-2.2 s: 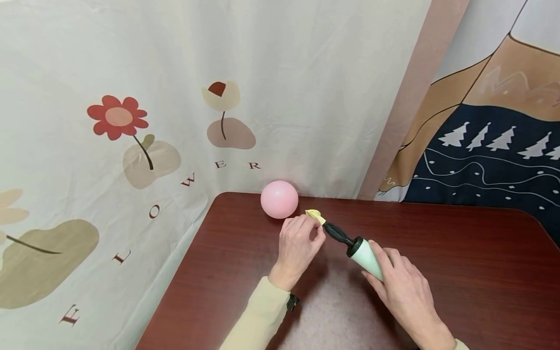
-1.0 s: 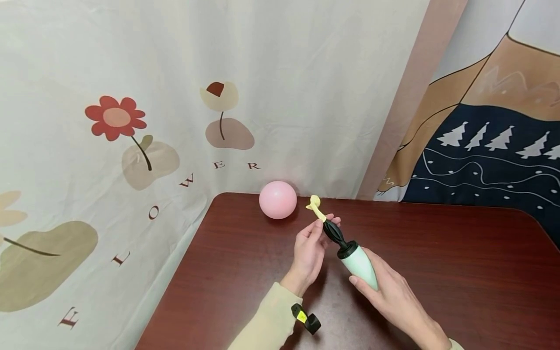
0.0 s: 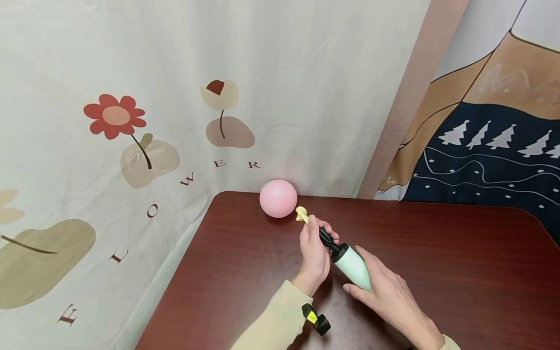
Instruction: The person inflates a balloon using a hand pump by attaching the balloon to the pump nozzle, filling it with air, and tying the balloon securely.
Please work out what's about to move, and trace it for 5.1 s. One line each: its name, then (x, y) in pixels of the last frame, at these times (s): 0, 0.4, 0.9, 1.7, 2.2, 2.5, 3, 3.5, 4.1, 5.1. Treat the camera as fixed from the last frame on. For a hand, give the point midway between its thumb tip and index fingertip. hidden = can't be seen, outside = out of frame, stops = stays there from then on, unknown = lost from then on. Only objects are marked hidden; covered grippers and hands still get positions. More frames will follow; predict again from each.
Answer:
yellow balloon: (302, 214) (283, 210) (257, 199) (267, 207) (281, 201) (260, 193) (264, 194) (272, 193) (264, 195) (263, 196)
mint green hand pump with black nozzle: (349, 263) (339, 264) (337, 269) (343, 272) (335, 267) (335, 270) (339, 275) (334, 265) (340, 276) (348, 282)
left hand: (310, 220) (291, 216) (273, 208) (273, 207) (292, 217) (272, 206) (277, 210) (283, 208) (277, 211) (275, 212)
right hand: (344, 267) (340, 278) (340, 286) (343, 289) (332, 282) (337, 287) (338, 291) (333, 279) (341, 292) (350, 299)

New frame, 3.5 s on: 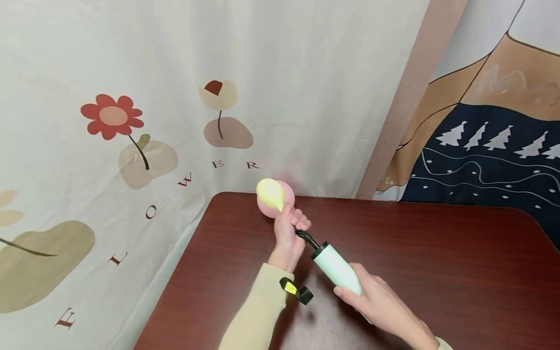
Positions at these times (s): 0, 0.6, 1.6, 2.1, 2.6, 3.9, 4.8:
yellow balloon: (270, 193) (262, 196) (261, 197) (276, 199) (250, 195) (252, 197) (270, 204)
mint green hand pump with black nozzle: (333, 265) (339, 277) (346, 283) (331, 267) (338, 281) (344, 286) (328, 271)
left hand: (282, 208) (276, 212) (274, 212) (290, 219) (265, 211) (268, 215) (285, 222)
right hand: (332, 280) (339, 292) (348, 300) (328, 279) (342, 297) (348, 301) (328, 283)

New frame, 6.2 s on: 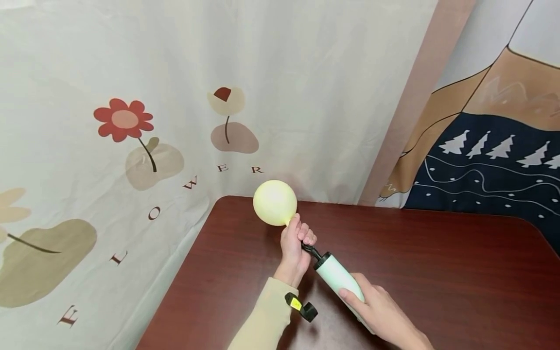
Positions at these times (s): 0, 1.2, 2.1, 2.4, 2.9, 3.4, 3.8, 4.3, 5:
yellow balloon: (275, 202) (275, 203) (275, 201) (276, 198) (269, 202) (261, 205) (250, 202) (264, 204) (288, 210)
mint green hand pump with black nozzle: (336, 275) (336, 274) (339, 281) (336, 274) (336, 275) (339, 281) (349, 283) (384, 263) (396, 261)
left hand: (289, 224) (292, 223) (292, 224) (293, 222) (292, 221) (282, 217) (269, 215) (282, 226) (306, 235)
right hand: (334, 287) (335, 285) (337, 292) (331, 283) (334, 282) (338, 290) (348, 291) (384, 271) (399, 269)

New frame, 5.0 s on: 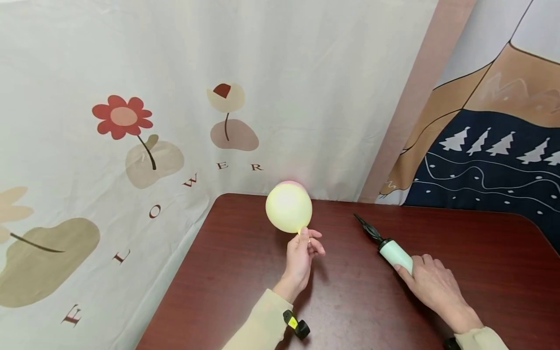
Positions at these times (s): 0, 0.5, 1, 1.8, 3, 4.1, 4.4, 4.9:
yellow balloon: (289, 207) (310, 207) (333, 214) (329, 215) (322, 223) (307, 244) (306, 238) (300, 239)
left hand: (306, 232) (317, 240) (330, 252) (332, 259) (335, 252) (332, 258) (327, 252) (326, 251)
right hand: (399, 266) (362, 256) (327, 250) (327, 247) (335, 253) (335, 261) (338, 261) (345, 259)

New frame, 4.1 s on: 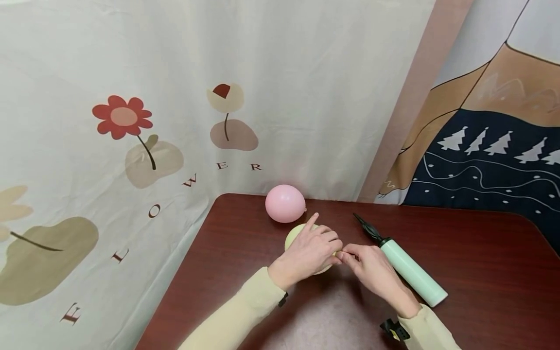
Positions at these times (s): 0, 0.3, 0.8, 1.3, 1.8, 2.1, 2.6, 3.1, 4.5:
yellow balloon: (306, 243) (305, 238) (299, 239) (288, 239) (297, 248) (303, 255) (328, 274) (335, 274) (329, 260)
left hand: (331, 258) (327, 251) (325, 250) (318, 243) (321, 252) (335, 261) (357, 278) (347, 238) (343, 243)
right hand: (334, 260) (337, 260) (344, 258) (363, 264) (390, 247) (383, 234) (359, 221) (350, 232) (337, 254)

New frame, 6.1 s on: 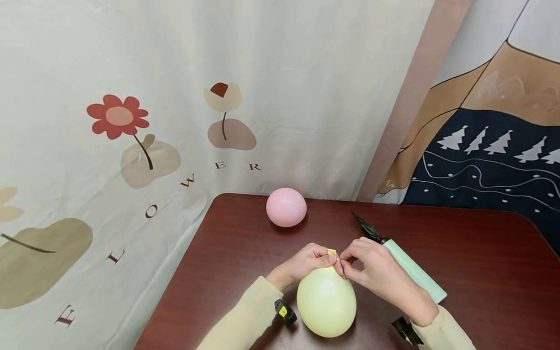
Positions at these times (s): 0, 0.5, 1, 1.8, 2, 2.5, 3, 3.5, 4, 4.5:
yellow balloon: (326, 302) (322, 306) (321, 310) (328, 303) (331, 303) (331, 303) (334, 298) (332, 290) stops
left hand: (332, 266) (333, 274) (332, 279) (333, 275) (332, 275) (331, 273) (334, 264) (333, 256) (327, 255) (328, 259)
right hand: (334, 266) (333, 274) (335, 276) (340, 274) (343, 276) (342, 277) (342, 268) (343, 258) stops

